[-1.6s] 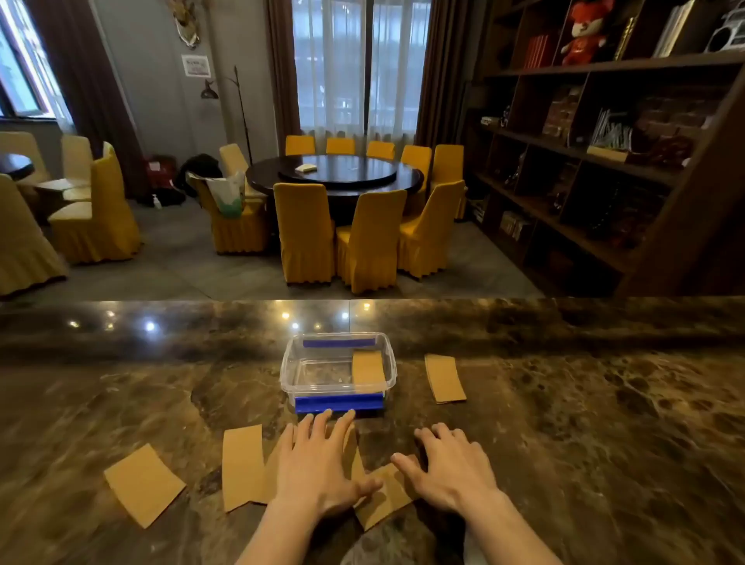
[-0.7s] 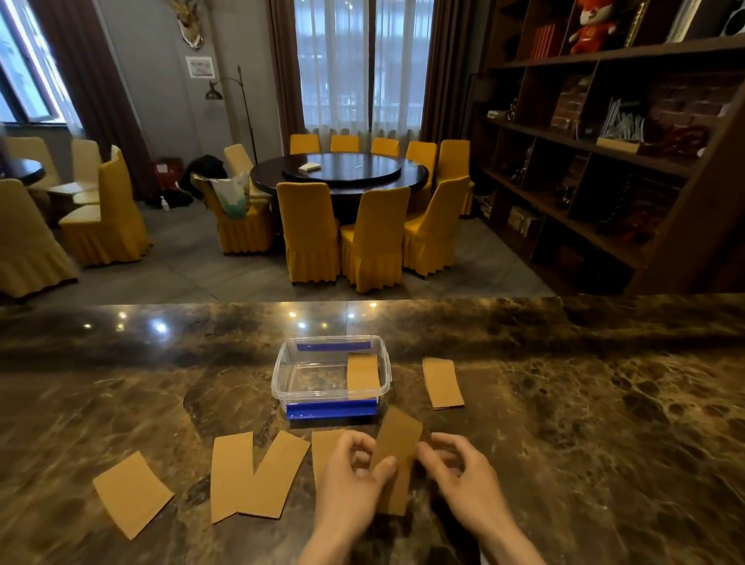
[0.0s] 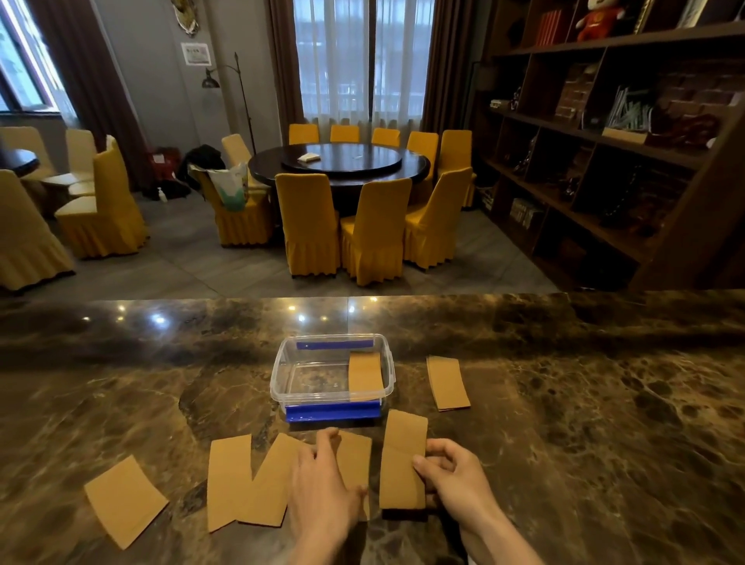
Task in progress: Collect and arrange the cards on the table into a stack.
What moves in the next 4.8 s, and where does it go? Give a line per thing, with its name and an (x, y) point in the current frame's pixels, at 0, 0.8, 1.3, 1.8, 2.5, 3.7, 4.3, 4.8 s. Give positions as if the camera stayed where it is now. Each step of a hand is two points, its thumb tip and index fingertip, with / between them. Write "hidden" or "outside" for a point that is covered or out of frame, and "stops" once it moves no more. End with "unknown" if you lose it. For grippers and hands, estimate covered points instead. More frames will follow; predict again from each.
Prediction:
brown cardboard card: (403, 459) (366, 461) (343, 468) (326, 477) (295, 466) (250, 471) (255, 457) (425, 409)
brown cardboard card: (229, 481) (223, 472) (301, 460) hidden hidden hidden hidden hidden
brown cardboard card: (271, 481) (271, 481) (271, 481) (226, 474) (256, 444) hidden hidden hidden
brown cardboard card: (126, 500) (126, 500) (126, 500) (126, 500) (126, 500) (164, 480) hidden hidden
left hand: (371, 483)/(336, 427) (296, 449)/(282, 416) (293, 465)/(285, 431) (247, 466)/(235, 440) (248, 455)/(250, 439) (156, 482)/(140, 438) (260, 461)/(237, 422) (425, 415)/(405, 386)
right hand: (416, 459)/(413, 452) (369, 459)/(375, 446) (348, 467)/(350, 452) (329, 476)/(335, 462) (299, 466)/(303, 453) (257, 470)/(262, 456) (272, 460)/(279, 447) (426, 422)/(444, 407)

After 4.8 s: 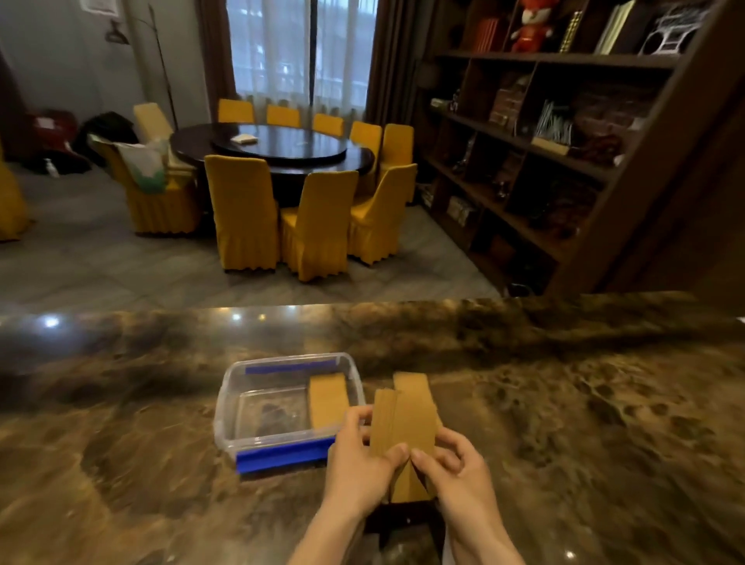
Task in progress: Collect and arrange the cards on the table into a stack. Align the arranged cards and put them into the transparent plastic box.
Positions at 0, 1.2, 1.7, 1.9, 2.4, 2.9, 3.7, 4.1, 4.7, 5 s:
brown cardboard card: (410, 445) (430, 400) (471, 477) (466, 477) (457, 433) (460, 447) (469, 447) (465, 453) (460, 462) (451, 464)
left hand: (408, 450)/(384, 418) (435, 408)/(409, 398) (467, 491)/(465, 457) (477, 463)/(468, 461) (445, 401)/(430, 404) (428, 426)/(450, 445) (472, 466)/(470, 434) (448, 460)/(452, 419) (418, 424)/(434, 423) (399, 430)/(417, 422)
right hand: (409, 457)/(425, 437) (442, 402)/(446, 382) (494, 428)/(454, 442) (475, 438)/(443, 453) (476, 402)/(447, 393) (489, 417)/(452, 425) (494, 410)/(463, 434) (468, 418)/(468, 434) (478, 419)/(474, 445) (474, 423)/(464, 446)

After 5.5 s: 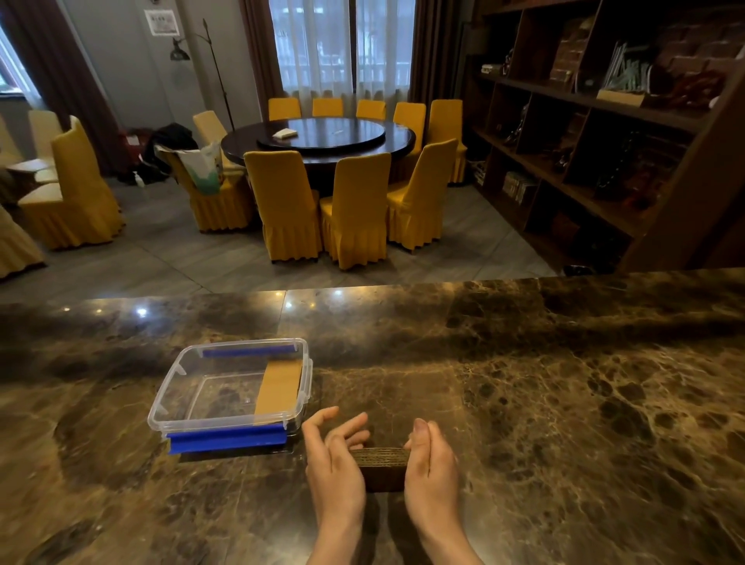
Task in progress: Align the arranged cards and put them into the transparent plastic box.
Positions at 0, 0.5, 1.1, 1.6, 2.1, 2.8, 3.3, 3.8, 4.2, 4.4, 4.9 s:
brown cardboard card: (382, 469) (383, 469) (380, 474) (388, 470) (351, 407) (254, 374) (211, 372) (221, 373) (227, 376) (228, 376) (234, 379)
left hand: (331, 431)/(340, 411) (326, 430)/(338, 422) (358, 423)/(365, 411) (383, 478)/(389, 443) (365, 421)/(351, 405) (245, 364)/(234, 345) (207, 363)/(198, 344) (214, 375)/(212, 350) (221, 377)/(217, 356) (230, 369)/(230, 343) (244, 383)/(241, 354)
right hand: (421, 424)/(404, 447) (427, 422)/(404, 441) (428, 420)/(408, 433) (427, 418)/(404, 442) (366, 421)/(379, 387) (279, 371)/(289, 348) (237, 364)/(248, 346) (241, 375)/(248, 361) (242, 374)/(253, 363) (243, 366)/(254, 359) (251, 372)/(261, 363)

